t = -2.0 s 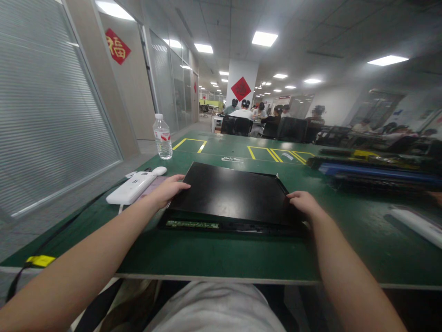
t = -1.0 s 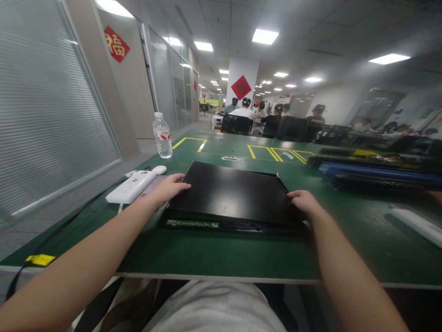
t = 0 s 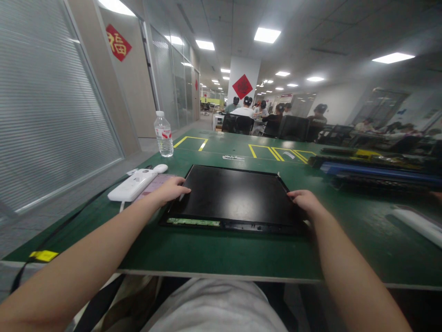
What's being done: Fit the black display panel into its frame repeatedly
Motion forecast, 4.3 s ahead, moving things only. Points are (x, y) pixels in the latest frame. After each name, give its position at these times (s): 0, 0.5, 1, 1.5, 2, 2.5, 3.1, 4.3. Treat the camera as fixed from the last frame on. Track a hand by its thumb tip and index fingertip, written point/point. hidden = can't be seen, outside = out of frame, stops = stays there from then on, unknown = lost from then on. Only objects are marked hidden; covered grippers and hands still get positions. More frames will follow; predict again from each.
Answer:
left hand: (192, 190)/(191, 188) (191, 192)/(189, 187) (194, 190)/(192, 188) (194, 190)/(190, 187) (194, 191)/(189, 187) (194, 210)/(199, 190) (187, 216)/(203, 196) (191, 193)/(196, 189)

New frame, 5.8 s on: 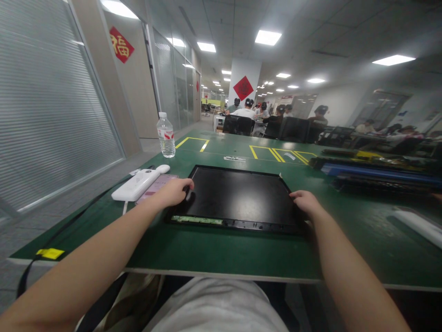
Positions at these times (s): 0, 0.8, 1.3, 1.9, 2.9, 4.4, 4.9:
black display panel: (238, 194) (237, 194) (238, 192) (237, 189) (237, 191) (245, 175) (280, 178)
left hand: (182, 193)/(192, 191) (181, 191)/(193, 182) (185, 190)/(195, 178) (191, 179)/(191, 170) (198, 185)/(196, 175) (186, 168)/(192, 159) (193, 184)/(195, 173)
right hand: (295, 204)/(287, 197) (295, 204)/(287, 197) (296, 204)/(287, 197) (295, 203)/(288, 197) (295, 204)/(288, 197) (306, 179)/(306, 177) unknown

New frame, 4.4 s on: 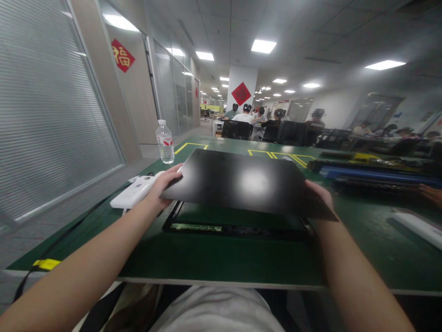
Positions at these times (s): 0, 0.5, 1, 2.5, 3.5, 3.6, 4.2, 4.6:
black display panel: (243, 180) (278, 182) (308, 184) (310, 185) (306, 186) stops
left hand: (185, 174)/(191, 165) (192, 190)/(194, 178) (197, 203)/(196, 193) stops

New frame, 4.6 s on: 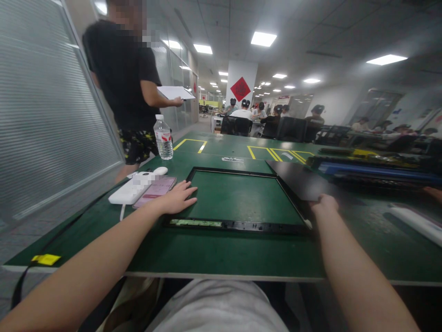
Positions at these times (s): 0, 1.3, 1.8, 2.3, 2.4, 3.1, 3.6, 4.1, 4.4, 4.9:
black display panel: (305, 182) hidden (252, 178) (229, 175) (228, 175) (226, 180) (228, 181) (229, 182) (231, 184) (233, 186)
left hand: (196, 200)/(196, 189) (183, 168)/(188, 169) (185, 168)/(193, 167) (174, 164)/(177, 156) (173, 164)/(178, 155) (178, 169)/(178, 162) (181, 170)/(181, 164) (185, 176)/(188, 167) (186, 177)/(190, 167) (191, 179)/(191, 172)

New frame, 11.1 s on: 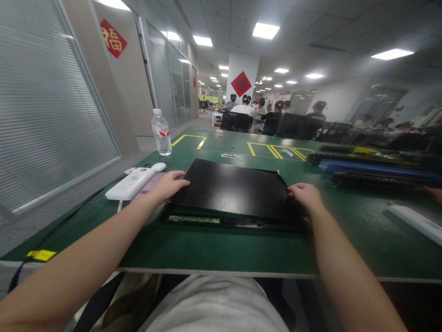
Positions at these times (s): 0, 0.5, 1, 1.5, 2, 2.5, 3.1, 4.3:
left hand: (191, 183)/(191, 179) (189, 188)/(190, 188) (191, 188)/(188, 188) (190, 188)/(188, 187) (193, 189)/(189, 190) (192, 189)/(188, 189) (196, 202)/(198, 186) (187, 212)/(205, 195)

